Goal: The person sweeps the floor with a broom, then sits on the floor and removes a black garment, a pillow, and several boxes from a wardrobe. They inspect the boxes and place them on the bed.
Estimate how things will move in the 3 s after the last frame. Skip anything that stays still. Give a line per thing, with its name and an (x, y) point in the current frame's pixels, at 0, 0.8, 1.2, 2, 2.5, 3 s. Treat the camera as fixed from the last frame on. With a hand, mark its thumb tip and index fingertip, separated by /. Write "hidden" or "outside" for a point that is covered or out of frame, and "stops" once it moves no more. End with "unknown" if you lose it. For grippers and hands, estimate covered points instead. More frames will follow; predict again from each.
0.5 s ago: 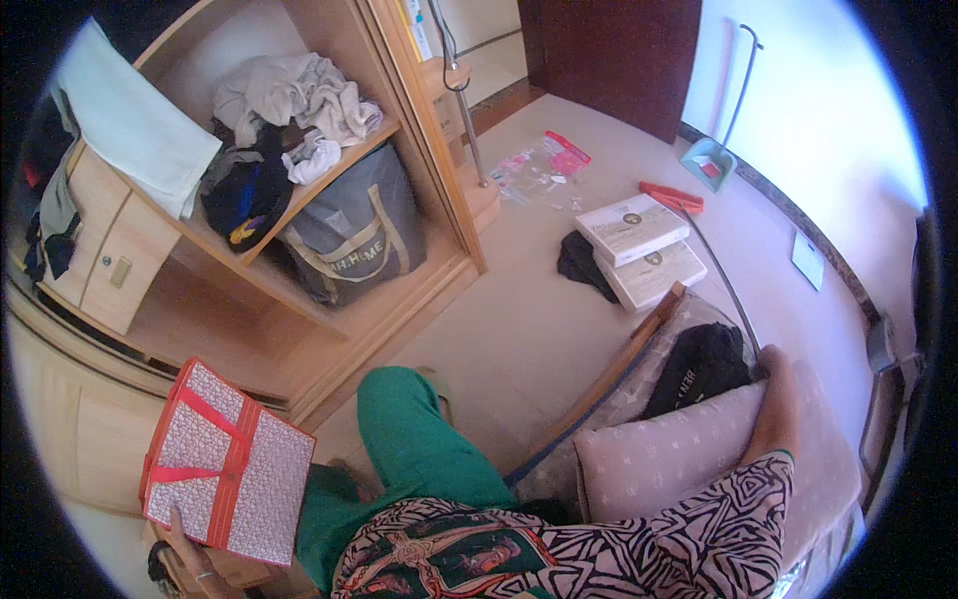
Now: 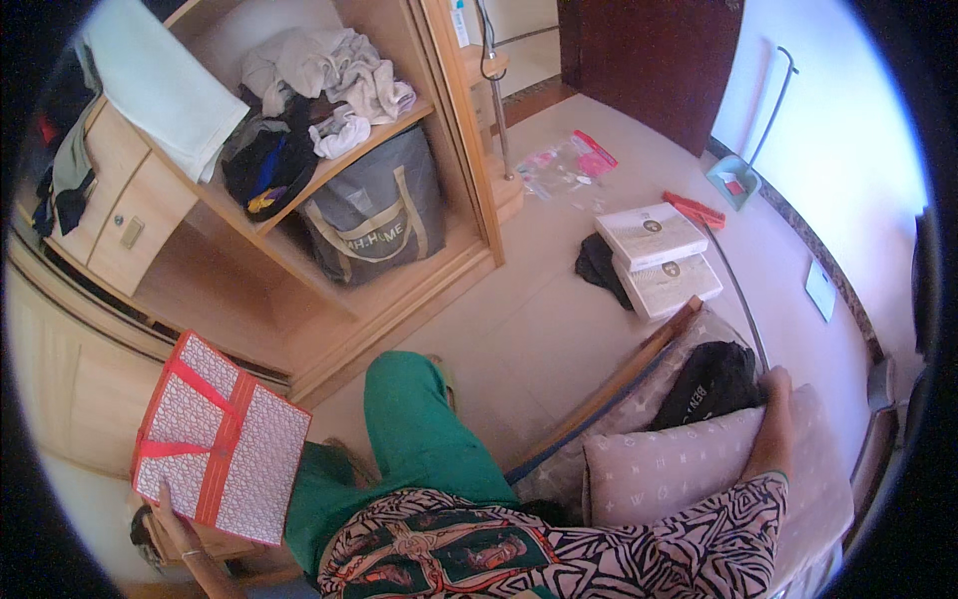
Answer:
red broom with metal handle: (739, 294) (783, 183) (826, 103) (843, 54) outside (346, 287)
left hand: (159, 485)/(157, 474) (164, 485)/(160, 474) (169, 487)/(166, 477) (175, 487)/(170, 477) (181, 493)/(178, 485) (176, 498)/(174, 492)
right hand: (765, 378)/(771, 377) (793, 344)/(800, 337) (828, 308)/(832, 304) (848, 151)/(847, 172) (661, 84)/(673, 101) (572, 266)/(589, 250)

